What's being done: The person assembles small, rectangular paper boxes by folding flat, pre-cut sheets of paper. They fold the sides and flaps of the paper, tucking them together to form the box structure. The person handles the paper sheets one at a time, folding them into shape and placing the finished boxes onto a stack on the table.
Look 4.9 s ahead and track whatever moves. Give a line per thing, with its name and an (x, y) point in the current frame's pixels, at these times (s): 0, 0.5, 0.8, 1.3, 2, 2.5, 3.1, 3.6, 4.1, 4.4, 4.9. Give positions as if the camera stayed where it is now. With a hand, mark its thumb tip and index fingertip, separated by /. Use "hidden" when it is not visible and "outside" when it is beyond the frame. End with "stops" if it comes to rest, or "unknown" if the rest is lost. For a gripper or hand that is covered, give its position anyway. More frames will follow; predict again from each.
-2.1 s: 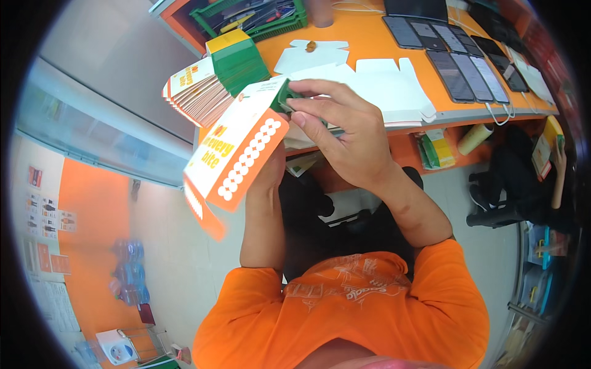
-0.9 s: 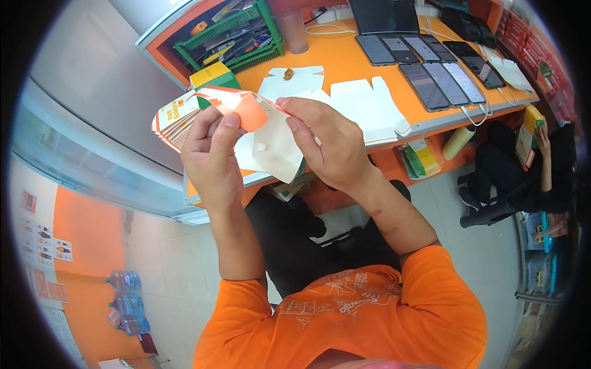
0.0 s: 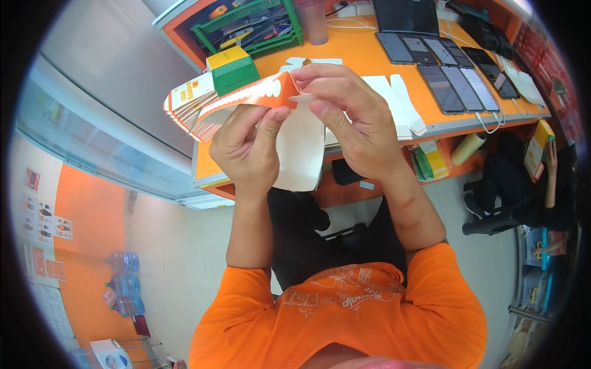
printed paper food box: (291, 125) (290, 129) (307, 125) (319, 129) (310, 110) (302, 111) (296, 112) (295, 97) (314, 184) (315, 185) (313, 179)
left hand: (289, 109)/(278, 103) (286, 109)/(279, 95) (307, 122)/(304, 100) (310, 166)/(307, 149) (277, 123)/(269, 125) (282, 138)/(274, 130) (278, 144)/(282, 142) (238, 123)/(237, 103) (270, 128)/(286, 121) (282, 134)/(297, 148) (280, 127)/(299, 153)
right hand: (315, 106)/(304, 93) (304, 115)/(302, 95) (304, 93)/(309, 78) (300, 85)/(291, 75) (313, 141)/(313, 132) (306, 142)/(305, 136) (298, 145)/(299, 139) (259, 139)/(249, 127) (306, 108)/(318, 125) (313, 114)/(332, 136) (318, 97)/(343, 131)

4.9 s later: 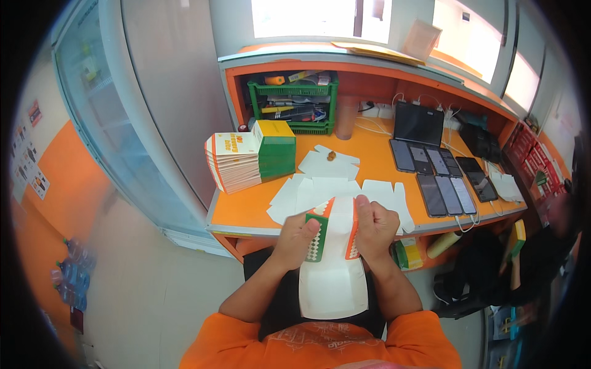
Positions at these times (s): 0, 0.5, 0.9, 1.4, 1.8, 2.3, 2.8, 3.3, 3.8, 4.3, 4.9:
printed paper food box: (333, 254) (288, 205) (266, 228) (267, 116) (251, 136) (254, 145) (256, 150) (257, 150) (260, 158) (259, 168) (241, 144)
left hand: (320, 211)/(324, 232) (234, 182)/(253, 165) (233, 176)/(261, 188) (240, 94)/(238, 100) (223, 128)/(217, 131) (252, 153)/(249, 144) (253, 155)/(249, 145) (255, 150)/(250, 148) (252, 146)/(248, 150) (250, 149)/(245, 153) (228, 150)/(225, 151)
right hand: (354, 197)/(361, 224) (337, 205)/(304, 208) (297, 270)/(283, 196) (306, 135)/(286, 92) (272, 147)/(266, 113) (257, 161)/(261, 131) (251, 137)/(263, 131) (256, 136)/(269, 125) (256, 131)/(269, 125) (260, 133)/(267, 127) (250, 137)/(257, 126)

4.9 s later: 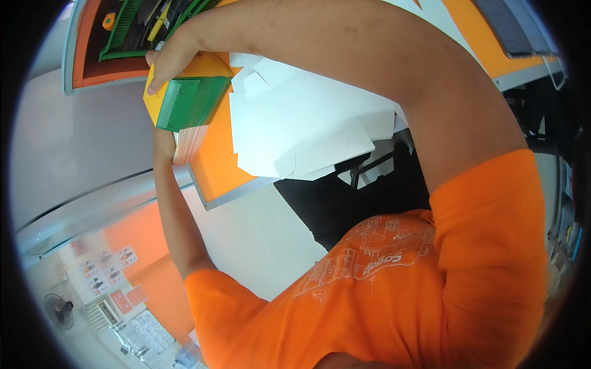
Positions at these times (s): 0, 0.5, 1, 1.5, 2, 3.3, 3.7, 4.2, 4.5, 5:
printed paper food box: (162, 103) (161, 108) (174, 94) (144, 164) stops
printed paper food box: (314, 120) (314, 120) (314, 120) (306, 110) (332, 138) (341, 194) (338, 216) (325, 182) (253, 172) (204, 212)
left hand: (166, 109)/(170, 105) (143, 104)/(152, 97) (148, 90)/(162, 78) (235, 148)/(226, 123) (275, 132)/(251, 110) (314, 211)/(316, 168) (301, 236)/(313, 192) (265, 186)/(227, 159) (200, 229)/(179, 143) (219, 241)/(196, 234)
right hand: (152, 100)/(158, 66) (145, 103)/(154, 73) (251, 58)/(253, 30) (351, 129)/(345, 112) (329, 112)/(311, 81) (358, 190)/(350, 208) (359, 211)/(354, 217) (382, 182)/(390, 51) (300, 208)/(294, 243) (255, 264)/(245, 255)

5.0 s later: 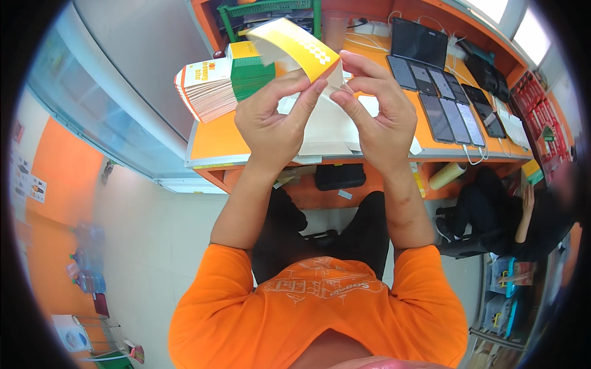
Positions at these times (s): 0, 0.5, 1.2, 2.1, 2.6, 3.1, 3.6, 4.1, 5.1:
printed paper food box: (319, 78) (313, 77) (298, 76) (323, 86) (311, 113) (276, 125) (243, 178) (248, 130) (237, 160)
left hand: (317, 88)/(311, 80) (319, 104)/(311, 83) (313, 83)/(298, 61) (341, 107)/(342, 96) (320, 106)/(320, 99) (280, 126)/(284, 114) (226, 148)/(244, 128) (242, 121)/(251, 112) (245, 144)/(247, 131)
right hand: (334, 96)/(344, 84) (331, 97)/(332, 84) (309, 126)/(319, 95) (377, 76)/(367, 73) (335, 101)/(333, 94) (317, 154)/(291, 130) (291, 146)/(297, 107) (276, 144)/(284, 115) (283, 134)/(276, 126)

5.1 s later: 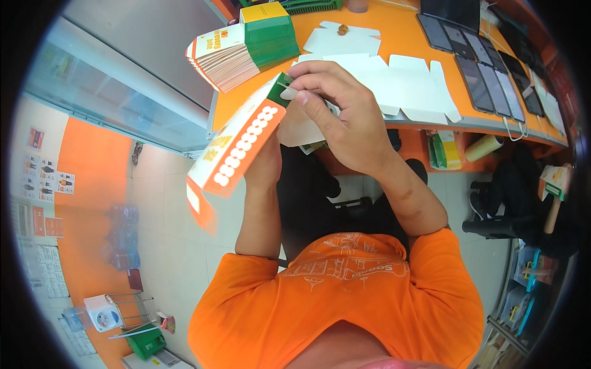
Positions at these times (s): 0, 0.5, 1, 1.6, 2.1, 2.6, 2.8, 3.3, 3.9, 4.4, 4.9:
printed paper food box: (254, 129) (245, 128) (250, 107) (255, 95) (274, 82) (289, 91) (297, 98) (293, 101) (290, 103) (294, 92) (293, 100)
left hand: (263, 111)/(264, 97) (274, 112)/(270, 97) (296, 112)/(292, 102) (300, 110)/(295, 104) (245, 89)/(251, 72) (290, 81)/(280, 69) (299, 82)/(293, 70) (296, 92)/(293, 80) (292, 90)/(299, 76) (306, 80)/(301, 65) (301, 81)/(300, 65)
right hand: (302, 97)/(294, 89) (296, 113)/(290, 102) (327, 120)/(291, 112) (306, 121)/(311, 84) (314, 87)/(300, 70) (310, 77)/(304, 61) (309, 74)/(301, 63) (311, 94)/(305, 72) (313, 82)/(320, 73) (308, 70)/(315, 60) (312, 80)/(310, 64)

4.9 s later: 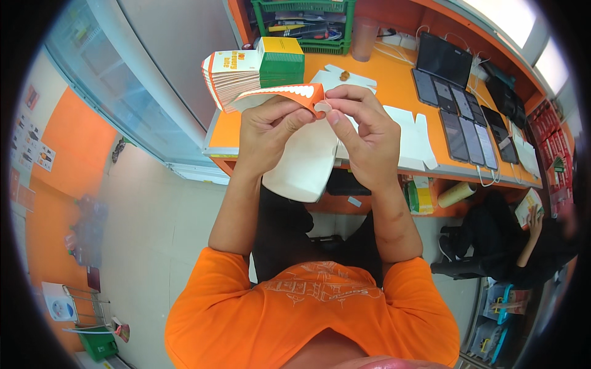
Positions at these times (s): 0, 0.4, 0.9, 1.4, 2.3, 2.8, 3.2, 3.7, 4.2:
printed paper food box: (303, 134) (304, 131) (298, 125) (323, 126) (325, 112) (324, 118) (322, 118) (309, 106) (327, 162)
left hand: (312, 118)/(312, 104) (317, 119)/(317, 107) (310, 117)/(309, 107) (342, 159)/(346, 137) (301, 123)/(294, 125) (310, 139)/(304, 127) (304, 140)/(308, 133) (309, 117)/(291, 92) (291, 109)/(302, 111)
right hand: (324, 120)/(324, 106) (324, 113)/(329, 106) (323, 119)/(323, 105) (348, 87)/(357, 81) (331, 136)/(333, 126) (326, 140)/(327, 135) (318, 142)/(323, 135) (313, 114)/(323, 104) (348, 87)/(333, 95)

